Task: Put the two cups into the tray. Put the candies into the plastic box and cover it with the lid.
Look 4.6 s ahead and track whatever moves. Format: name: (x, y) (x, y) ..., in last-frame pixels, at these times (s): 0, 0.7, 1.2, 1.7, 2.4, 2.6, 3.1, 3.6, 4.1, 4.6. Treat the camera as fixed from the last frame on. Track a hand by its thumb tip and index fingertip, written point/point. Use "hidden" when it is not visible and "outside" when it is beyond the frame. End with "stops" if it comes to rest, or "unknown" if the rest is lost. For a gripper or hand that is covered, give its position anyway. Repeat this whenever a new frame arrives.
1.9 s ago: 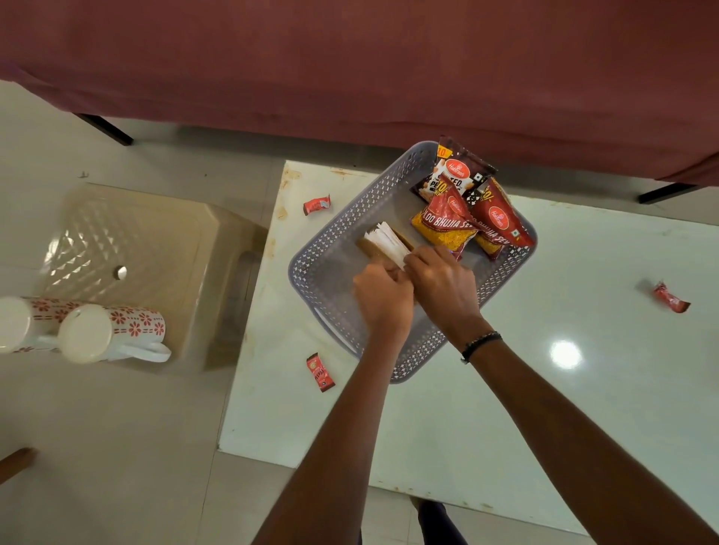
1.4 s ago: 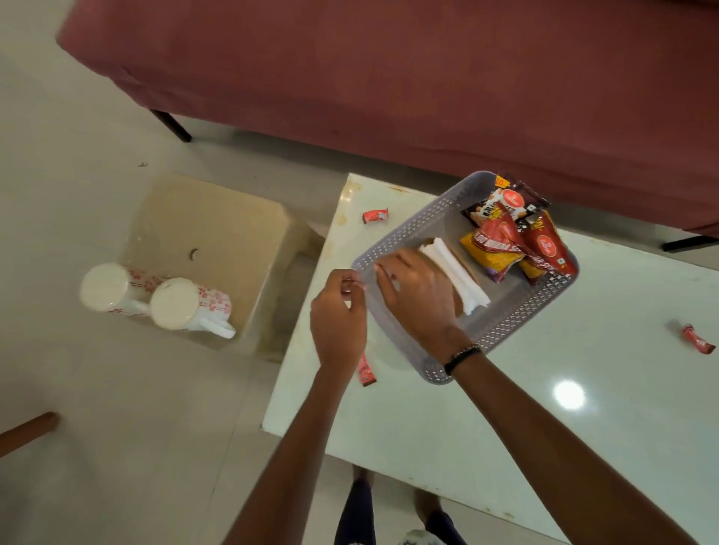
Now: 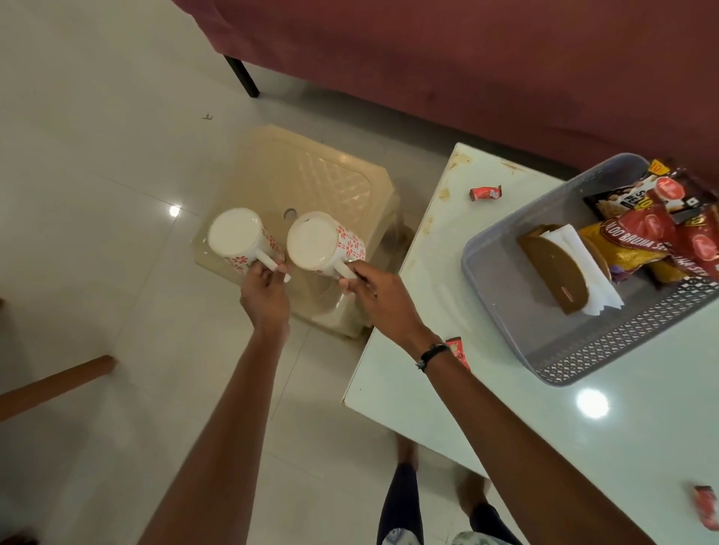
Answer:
brown tissue holder with white tissues: (571, 270) (571, 270) (571, 270) (571, 270) (571, 270) (571, 270) (571, 270) (581, 264) (670, 297) outside
gray perforated plastic tray: (595, 270) (595, 270) (595, 270) (595, 270) (595, 270) (595, 270) (595, 270) (599, 273) (685, 316) outside
white mug with red flowers: (243, 238) (524, 251) (509, 260) (520, 259) (520, 259) (520, 259) (520, 259) (524, 261) (621, 265) outside
white mug with red flowers: (322, 243) (640, 297) (627, 302) (579, 320) (557, 325) (557, 324) (569, 327) (549, 322) (604, 341) (688, 396)
left hand: (286, 269)/(285, 259) (550, 298)/(552, 294) (525, 298)/(523, 297) (560, 311)/(539, 302) (545, 331)/(526, 308) (545, 333)/(527, 308) (531, 329)/(498, 305) (502, 325)/(509, 314) (545, 315)/(561, 312) (635, 345)/(640, 340)
right hand: (343, 277)/(339, 275) (643, 343)/(629, 342) (637, 348)/(629, 344) (606, 359)/(591, 353) (574, 355)/(564, 343) (571, 356)/(560, 343) outside (707, 213)/(689, 208) outside outside

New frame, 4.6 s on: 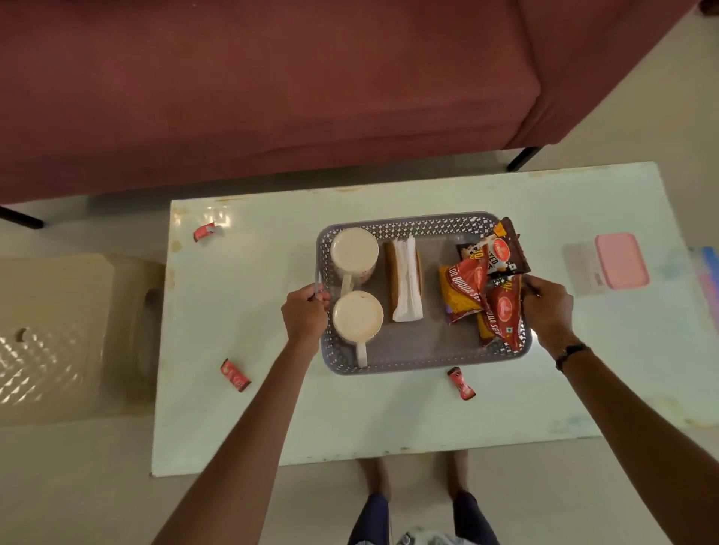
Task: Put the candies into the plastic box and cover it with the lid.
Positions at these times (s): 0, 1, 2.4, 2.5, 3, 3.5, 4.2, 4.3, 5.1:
clear plastic box: (607, 265) (607, 265) (596, 285) (601, 285) (612, 288) (599, 289) (564, 290) (565, 291) (566, 296)
pink plastic lid: (621, 261) (621, 261) (596, 282) (611, 279) (633, 286) (633, 283) (616, 292) (610, 294) (605, 291)
left hand: (317, 298)/(327, 291) (318, 309)/(323, 299) (588, 263)/(595, 272) (587, 265)/(590, 273) (626, 261)/(598, 272) (599, 285)/(589, 291) (569, 299)/(553, 291) (569, 299)/(552, 292) (538, 252)/(535, 239)
right hand: (528, 286)/(514, 282) (519, 284)/(506, 278) (617, 295)/(611, 269) (632, 297)/(613, 272) (653, 303)/(638, 285) (659, 296)/(653, 282) (639, 307)/(643, 304) (637, 309)/(639, 305) (522, 241)/(506, 218)

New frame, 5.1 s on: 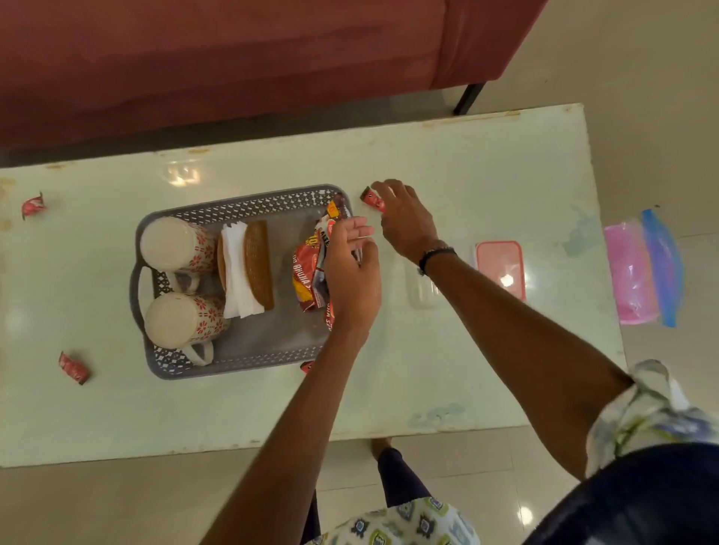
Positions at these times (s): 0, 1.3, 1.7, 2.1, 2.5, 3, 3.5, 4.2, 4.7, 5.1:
red wrapped candy: (373, 199) (426, 343) (455, 265) stops
red wrapped candy: (307, 366) (385, 370) (428, 283) (453, 281) stops
red wrapped candy: (74, 367) (74, 367) (74, 367) (74, 367) (74, 367) (74, 367) (83, 359) (72, 359) (173, 328) (408, 305)
red wrapped candy: (33, 206) (33, 206) (33, 206) (33, 206) (33, 206) (33, 206) (33, 206) (101, 286) (213, 281) (456, 284)
left hand: (366, 236)/(366, 219) (387, 371)/(379, 374) (426, 293)/(425, 291) (424, 297)/(423, 280) (243, 277)/(240, 267) (41, 343)/(39, 330) (61, 358)/(63, 346) (55, 352)/(44, 351) (156, 312)/(147, 314) (410, 300)/(418, 293)
right hand: (394, 214)/(378, 184) (422, 353)/(414, 349) (467, 301)/(470, 291) (479, 307)/(470, 294) (290, 251)/(277, 239) (39, 260)/(32, 259) (40, 233)/(22, 218) (85, 296)/(77, 290) (189, 288)/(195, 272) (449, 287)/(455, 276)

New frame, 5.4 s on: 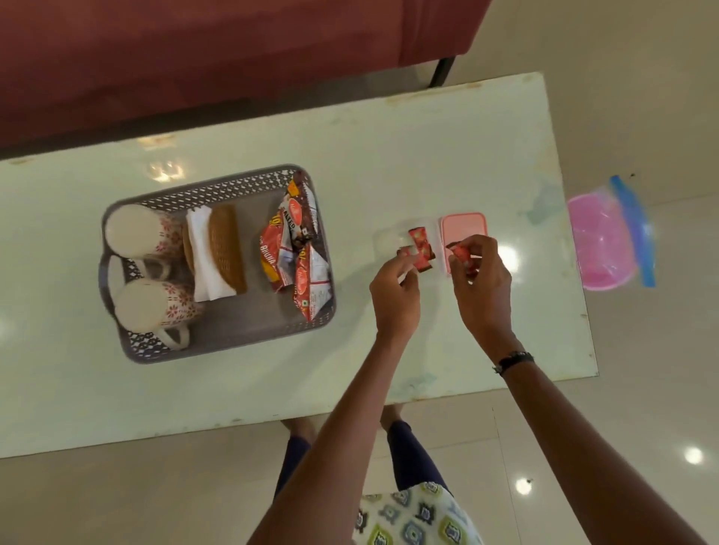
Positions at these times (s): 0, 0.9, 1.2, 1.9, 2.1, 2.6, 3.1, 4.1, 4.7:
clear plastic box: (407, 249) (409, 252) (415, 251) (405, 254) (401, 254) (402, 252) (370, 241) (344, 246) (344, 246)
pink plastic lid: (464, 234) (460, 239) (437, 240) (419, 244) (415, 244) (416, 242) (371, 232) (350, 242) (350, 242)
red wrapped candy: (462, 254) (425, 247) (425, 247) hidden hidden hidden hidden hidden hidden
left hand: (410, 271)/(416, 257) (394, 273)/(389, 248) (397, 271)/(389, 244) (392, 263)/(388, 249) (391, 265)/(391, 251) (396, 256)/(396, 254) (373, 257)/(346, 230) (101, 324)/(120, 317) (111, 339)/(122, 321)
right hand: (457, 256)/(464, 244) (448, 254)/(480, 235) (453, 270)/(446, 224) (394, 248)/(430, 223) (398, 251)/(425, 227) (405, 252)/(424, 221) (396, 250)/(385, 241) (333, 277)/(326, 268) (331, 291)/(324, 294)

